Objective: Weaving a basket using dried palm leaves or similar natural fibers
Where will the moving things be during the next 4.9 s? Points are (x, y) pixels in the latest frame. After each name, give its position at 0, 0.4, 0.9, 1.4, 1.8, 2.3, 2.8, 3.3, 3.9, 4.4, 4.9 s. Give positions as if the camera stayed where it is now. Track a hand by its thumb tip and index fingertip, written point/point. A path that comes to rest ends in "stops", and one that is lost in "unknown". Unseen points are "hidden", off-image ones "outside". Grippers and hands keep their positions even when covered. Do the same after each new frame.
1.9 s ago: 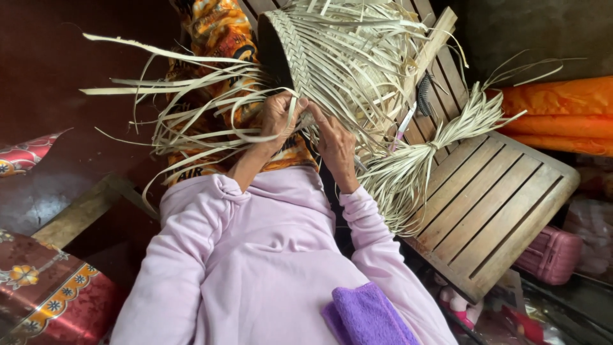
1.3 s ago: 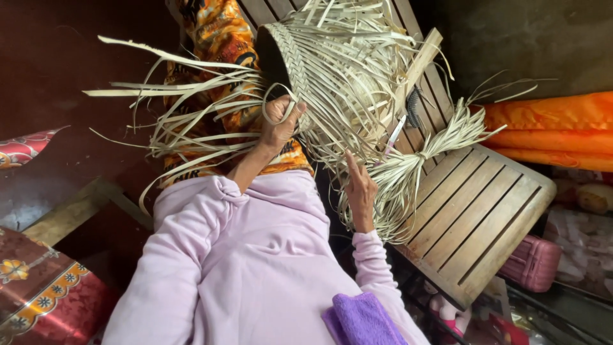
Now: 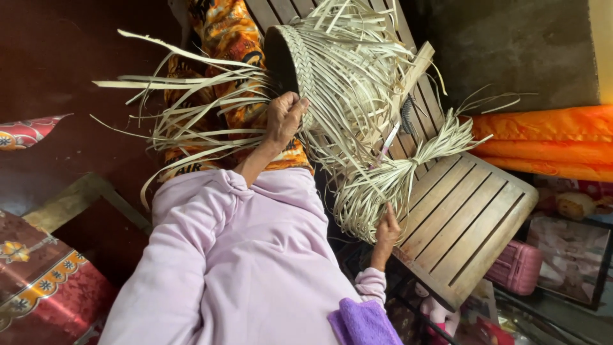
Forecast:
left hand: (305, 101)/(303, 110) (302, 95)/(300, 108) (301, 94)/(299, 108) (300, 93)/(297, 107) (300, 100)/(296, 107) (291, 105)/(293, 100) (300, 102)/(303, 100) (293, 97)/(287, 92) (102, 63)/(118, 65) (287, 102)/(288, 100) (291, 100)/(290, 97)
right hand: (384, 219)/(389, 201) (384, 156)/(376, 147) (326, 132)/(314, 117) (320, 124)/(306, 111) (311, 114)/(305, 110) (310, 113)/(305, 109) (311, 114)/(306, 109) (311, 112)/(309, 110) (310, 114)/(309, 111) (310, 113)/(306, 108) (306, 110)/(303, 104)

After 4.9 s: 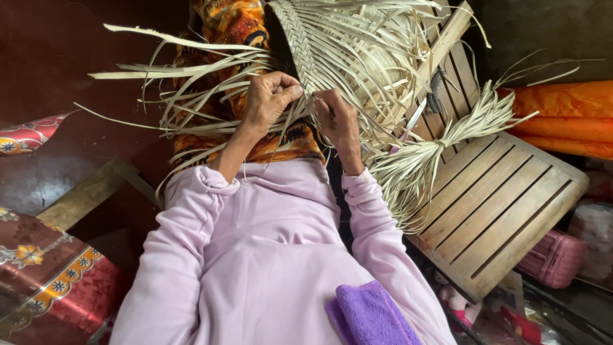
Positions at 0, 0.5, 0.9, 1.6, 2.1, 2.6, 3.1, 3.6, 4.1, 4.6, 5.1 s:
left hand: (301, 89)/(300, 86) (300, 87)/(299, 85) (304, 88)/(300, 88) (311, 91)/(301, 94) (317, 84)/(304, 88) (317, 87)/(307, 92) (318, 85)/(308, 91) (315, 83)/(307, 89) (318, 77)/(302, 87) (315, 93)/(311, 99) (315, 85)/(302, 97)
right hand: (317, 101)/(313, 94) (317, 103)/(313, 99) (320, 100)/(318, 102) (326, 110)/(321, 96) (343, 125)/(330, 106) (365, 146)/(361, 129) (408, 190)/(413, 173) (417, 219)/(423, 199) (426, 217)/(441, 208) (353, 137)/(339, 118) (342, 121)/(329, 101)

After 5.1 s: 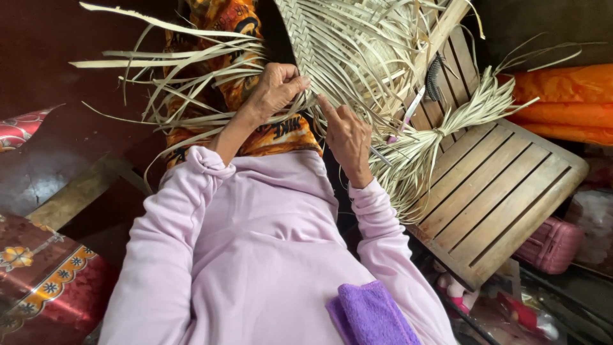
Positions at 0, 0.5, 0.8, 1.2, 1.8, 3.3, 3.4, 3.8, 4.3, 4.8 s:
left hand: (310, 77)/(297, 91) (307, 75)/(287, 86) (302, 77)/(289, 87) (293, 86)/(297, 78) (303, 91)/(306, 87) (287, 94)/(289, 92) (288, 92)/(290, 90) (292, 83)/(293, 81) (295, 84)/(296, 80) (299, 79)/(297, 79)
right hand: (338, 114)/(325, 94) (329, 103)/(318, 89) (317, 93)/(316, 93) (316, 95)/(310, 91) (316, 94)/(308, 91) (312, 94)/(308, 95) (310, 94)/(308, 92) stops

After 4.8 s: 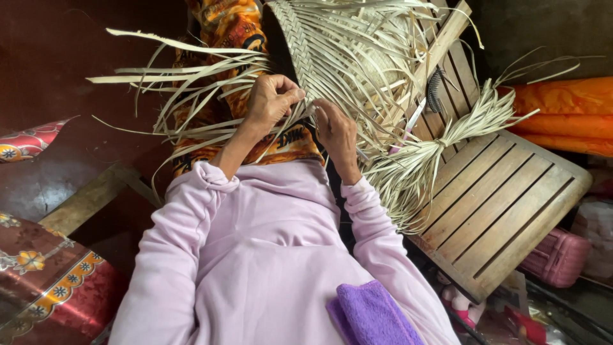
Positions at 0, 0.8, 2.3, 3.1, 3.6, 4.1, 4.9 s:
left hand: (304, 91)/(302, 91) (310, 87)/(306, 95) (317, 83)/(305, 94) (319, 95)/(296, 94) (310, 98)/(306, 101) (307, 97)/(304, 101) (302, 90)/(296, 98)
right hand: (318, 109)/(312, 101) (346, 136)/(331, 112) (351, 127)/(352, 131) (400, 167)/(409, 166) (348, 130)/(337, 117) (339, 127)/(327, 116) (332, 116)/(319, 108)

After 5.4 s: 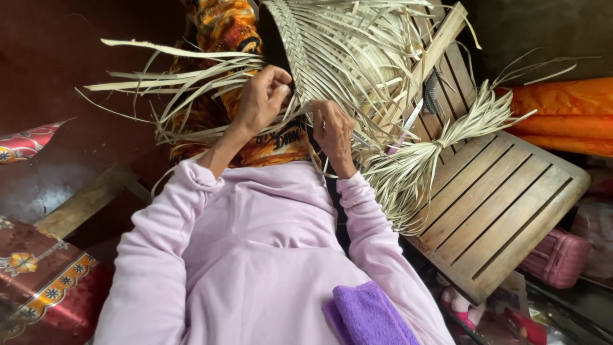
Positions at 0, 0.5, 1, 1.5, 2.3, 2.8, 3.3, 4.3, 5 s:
short palm leaf strip: hidden (273, 135) (281, 139) (280, 207) (286, 113) (286, 123) (299, 130) (277, 133) (277, 132)
left hand: (285, 88)/(290, 79) (303, 104)/(299, 106) (298, 115)/(290, 117) (346, 179)/(336, 179) (291, 106)/(292, 105) (294, 119)/(295, 118) (313, 101)/(311, 100) (293, 103)/(294, 101) (293, 102)/(296, 99)
right hand: (315, 106)/(310, 106) (313, 106)/(309, 102) (312, 104)/(308, 103) (310, 107)/(306, 105) (311, 106)/(309, 102) (314, 107)/(307, 109) (303, 111)/(307, 115) (316, 114)/(314, 111) (317, 115)/(314, 113)

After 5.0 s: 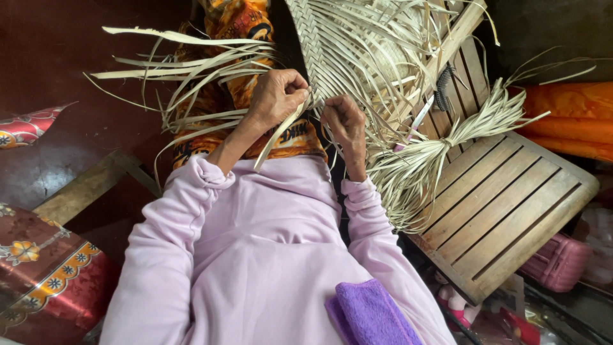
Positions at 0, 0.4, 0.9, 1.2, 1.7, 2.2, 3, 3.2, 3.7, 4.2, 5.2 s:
partly woven palm leaf basket: (347, 42) (348, 42) (349, 42) (349, 43) (348, 42) (347, 40) (349, 39) (350, 40) (350, 40) (354, 42) (357, 58)
short palm leaf strip: (286, 123) (285, 122) (284, 122) (284, 122) (282, 120) (286, 117) (292, 122) (293, 120) (297, 116) (281, 133) (302, 121)
left hand: (305, 92)/(308, 89) (306, 92)/(311, 89) (307, 91)/(311, 88) (307, 92)/(310, 88) (310, 95)/(309, 93) (323, 85)/(305, 93) (318, 93)/(304, 95) (319, 91)/(312, 93) (324, 88)/(305, 93) (306, 83)/(310, 85) (321, 103)/(314, 103)
right hand: (329, 107)/(326, 104) (326, 107)/(324, 105) (326, 107)/(324, 105) (326, 109)/(324, 107) (330, 111)/(326, 110) (332, 107)/(325, 105) (334, 113)/(328, 99) (339, 119)/(330, 100) (343, 123)/(330, 101) (340, 121)/(330, 97) (358, 143)/(346, 124)

